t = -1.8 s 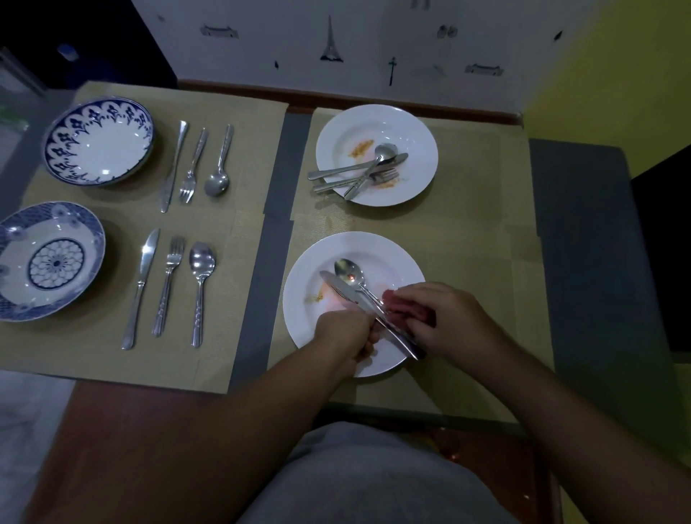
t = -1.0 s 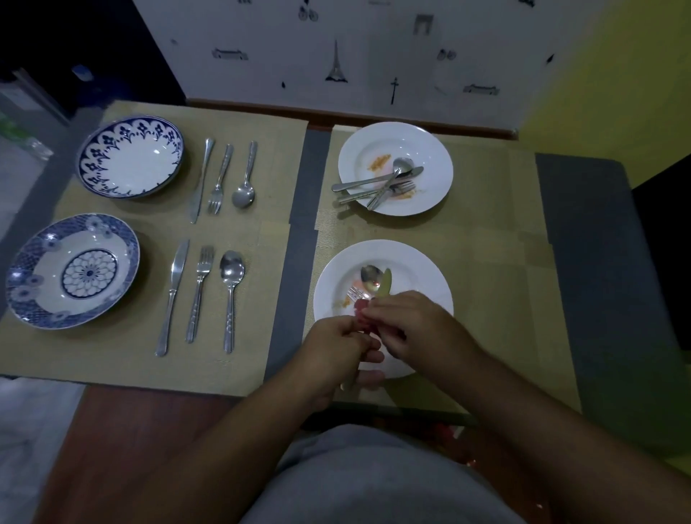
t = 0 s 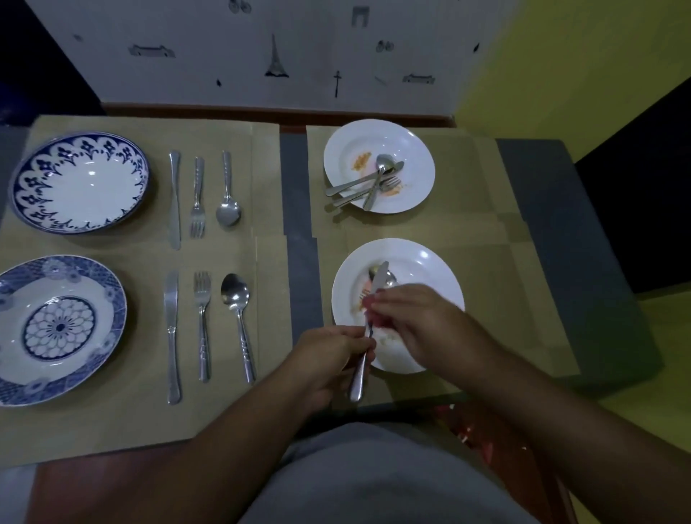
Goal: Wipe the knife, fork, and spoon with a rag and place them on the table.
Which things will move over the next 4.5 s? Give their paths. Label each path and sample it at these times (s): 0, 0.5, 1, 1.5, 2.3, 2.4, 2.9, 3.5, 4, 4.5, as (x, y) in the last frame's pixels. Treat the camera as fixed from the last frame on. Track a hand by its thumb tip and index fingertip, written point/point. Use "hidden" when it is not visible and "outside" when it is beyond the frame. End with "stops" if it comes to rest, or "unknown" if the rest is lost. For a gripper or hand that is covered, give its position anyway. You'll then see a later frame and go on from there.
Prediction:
red rag: (374, 311) (389, 313) (401, 273) (443, 262) (538, 282) (535, 284) (526, 285) (511, 287) (455, 279) (436, 296)
silver table knife: (369, 331) (403, 333) (414, 331) (432, 302) (505, 301) (501, 301) (504, 286) (480, 281) stops
silver fork: (418, 314) (418, 314) (418, 314) (418, 314) (418, 314) (418, 314) (418, 314) (418, 314) (418, 314) (403, 307)
left hand: (370, 345)/(376, 339) (406, 345)/(410, 335) (416, 342)/(421, 332) (431, 313)/(436, 310) (504, 302)/(502, 301) (500, 304)/(495, 302) (515, 316)/(511, 293) (505, 321)/(487, 291) (407, 316)/(408, 321) (417, 311)/(408, 317)
right hand: (390, 319)/(371, 309) (409, 327)/(390, 319) (416, 279)/(401, 276) (450, 268)/(437, 255) (551, 291)/(535, 272) (547, 294)/(531, 275) (537, 293)/(521, 276) (520, 293)/(503, 280) (470, 286)/(451, 278) (451, 301)/(431, 298)

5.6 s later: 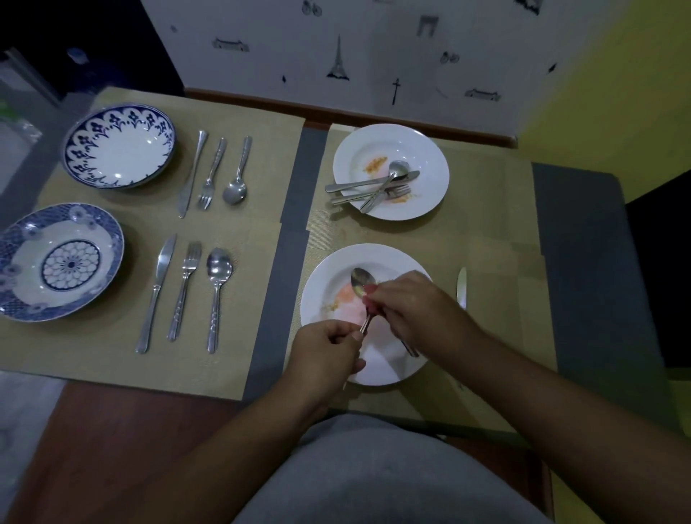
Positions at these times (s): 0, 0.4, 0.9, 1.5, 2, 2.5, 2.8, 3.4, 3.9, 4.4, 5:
red rag: (370, 296) (373, 282) (389, 298) (386, 284) (360, 302) (365, 278) (389, 270) (399, 270) (368, 302) (396, 273) (470, 297)
silver fork: (364, 327) (356, 324) (345, 315) (353, 314) (357, 325) (352, 323) (351, 317) (359, 324) (356, 334) (365, 331) (424, 324)
left hand: (358, 330)/(368, 332) (347, 324)/(358, 326) (351, 326)/(355, 315) (348, 330)/(360, 329) (361, 340)/(368, 329) (349, 335)/(361, 326) (349, 330)/(357, 319) (355, 334)/(361, 328) (354, 343)/(363, 333) (358, 341)/(368, 334) (422, 331)/(426, 326)
right hand: (379, 303)/(371, 307) (377, 284)/(367, 290) (373, 283)/(378, 267) (384, 293)/(372, 260) (372, 312)/(357, 305) (384, 283)/(362, 279) (396, 276)/(380, 265) (406, 279)/(396, 251) (385, 308)/(362, 297) (408, 281)/(392, 268) (471, 298)/(457, 281)

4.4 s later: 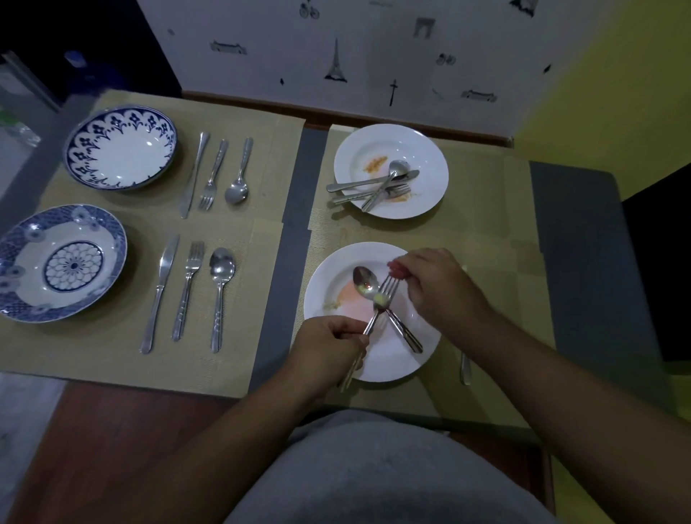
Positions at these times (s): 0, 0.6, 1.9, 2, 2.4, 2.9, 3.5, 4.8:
red rag: (398, 270) (472, 293) (531, 316) (515, 312) (448, 293) (422, 301) (418, 297) (357, 291)
silver fork: (369, 327) (427, 320) (501, 317) stops
silver oval spoon: (387, 309) (387, 309) (387, 309) (387, 309) (387, 309) (388, 308) (386, 316) (354, 327)
left hand: (362, 337)/(372, 330) (425, 326)/(429, 322) (490, 324)/(485, 320) (472, 319)/(478, 320) (392, 316)/(388, 314) (402, 328)/(403, 328) (392, 326)/(399, 322) (346, 346)/(357, 337)
right hand: (410, 278)/(394, 266) (473, 293)/(459, 277) (542, 327)/(525, 304) (525, 322)/(509, 300) (452, 293)/(434, 277) (419, 297)/(408, 286) (412, 297)/(403, 275) (369, 303)/(351, 296)

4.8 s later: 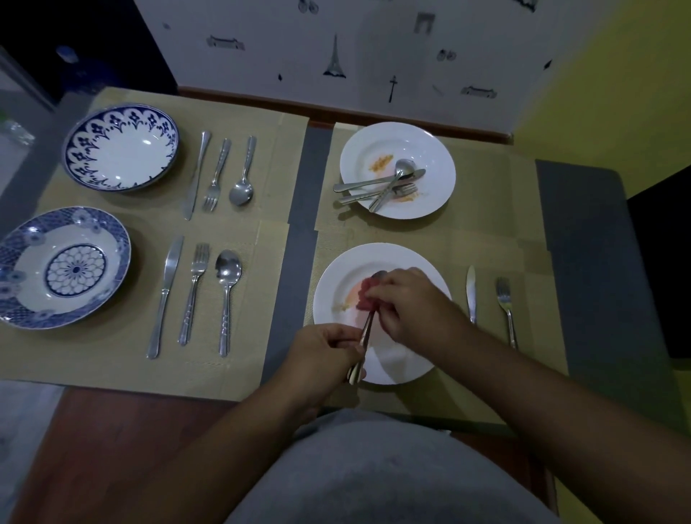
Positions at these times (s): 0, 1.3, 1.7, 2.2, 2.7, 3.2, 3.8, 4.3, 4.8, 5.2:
red rag: (368, 294) (376, 279) (380, 275) (403, 291) (377, 294) (407, 276) (544, 312) (594, 328) (569, 323) (435, 315)
silver oval spoon: (366, 330) (371, 322) (366, 324) (351, 316) (368, 334) (376, 322) (503, 320) (547, 331) (539, 325) (539, 325)
left hand: (359, 350)/(371, 340) (371, 345)/(376, 330) (367, 349)/(370, 334) (347, 328)/(360, 327) (368, 340)/(376, 333) (377, 336)/(381, 330) (501, 332)/(511, 331) (546, 342)/(559, 340) (534, 324)/(547, 332) (375, 301)/(379, 299)
right hand: (381, 305)/(362, 299) (392, 289)/(370, 287) (395, 277)/(375, 281) (410, 283)/(390, 285) (394, 302)/(375, 308) (423, 284)/(404, 284) (554, 315)/(538, 294) (605, 330)/(585, 312) (576, 323)/(559, 297) (441, 310)/(419, 299)

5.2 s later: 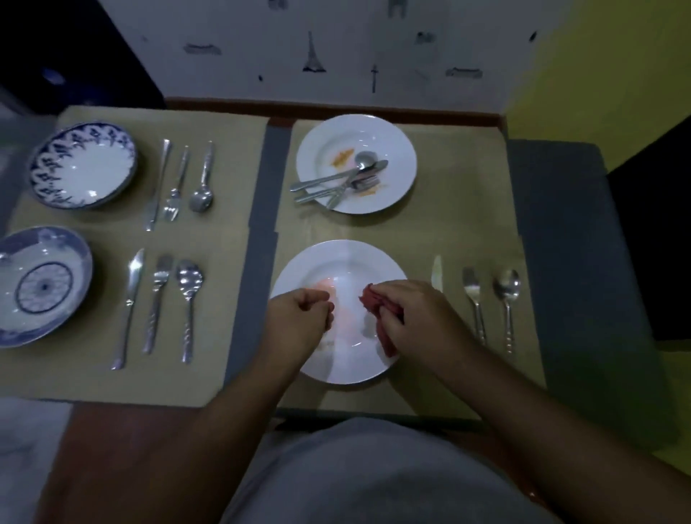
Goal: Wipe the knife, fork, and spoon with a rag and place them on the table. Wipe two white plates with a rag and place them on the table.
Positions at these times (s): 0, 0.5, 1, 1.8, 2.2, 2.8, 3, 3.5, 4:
red rag: (381, 311) (339, 297) (296, 318) (286, 327) (308, 326) (356, 283) (323, 333) (317, 352) (312, 340)
white plate: (340, 311) (346, 311) (346, 314) (357, 307) (361, 297) (345, 301) (337, 309) (346, 323) (344, 306)
left hand: (324, 300)/(330, 298) (276, 298)/(289, 304) (272, 294)/(289, 297) (271, 279)/(288, 282) (272, 276)/(290, 285) (261, 287)/(279, 298) (259, 291)/(277, 303) (269, 305)/(286, 312) (268, 293)/(285, 300)
right hand: (387, 306)/(364, 296) (344, 324)/(334, 289) (289, 334)/(288, 315) (284, 334)/(277, 323) (306, 336)/(295, 325) (358, 285)/(354, 285) (326, 352)/(315, 310) (330, 364)/(316, 345) (310, 348)/(307, 329)

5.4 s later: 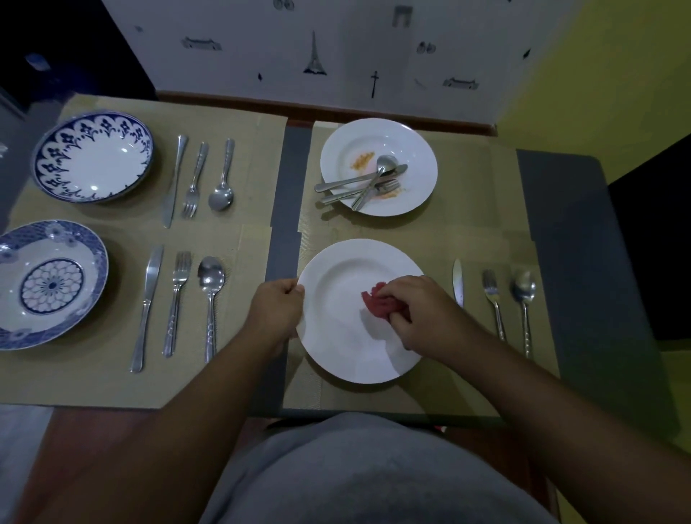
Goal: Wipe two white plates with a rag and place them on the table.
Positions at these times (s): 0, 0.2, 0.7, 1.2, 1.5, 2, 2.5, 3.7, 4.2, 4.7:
red rag: (382, 304) (392, 301) (409, 262) (414, 190) (409, 181) (415, 181) (379, 171) (374, 167) (388, 149) (402, 147)
silver round spoon: (375, 180) (375, 180) (375, 180) (375, 180) (374, 177) (373, 174) (375, 194) (371, 187) (377, 181) (374, 181)
left hand: (298, 283)/(312, 285) (302, 292)/(314, 304) (347, 221)/(349, 217) (346, 165)/(342, 161) (368, 171)/(363, 163) (372, 178)/(366, 173) (375, 197)/(382, 188) (367, 180)/(381, 177) (364, 185)/(382, 175) (367, 183)/(382, 184)
right hand: (391, 315)/(376, 303) (399, 309)/(384, 294) (408, 260)/(396, 239) (412, 188)/(405, 171) (408, 177)/(403, 161) (414, 174)/(414, 160) (385, 176)/(373, 171) (385, 172)/(372, 174) (397, 130)/(382, 139) (404, 127)/(395, 123)

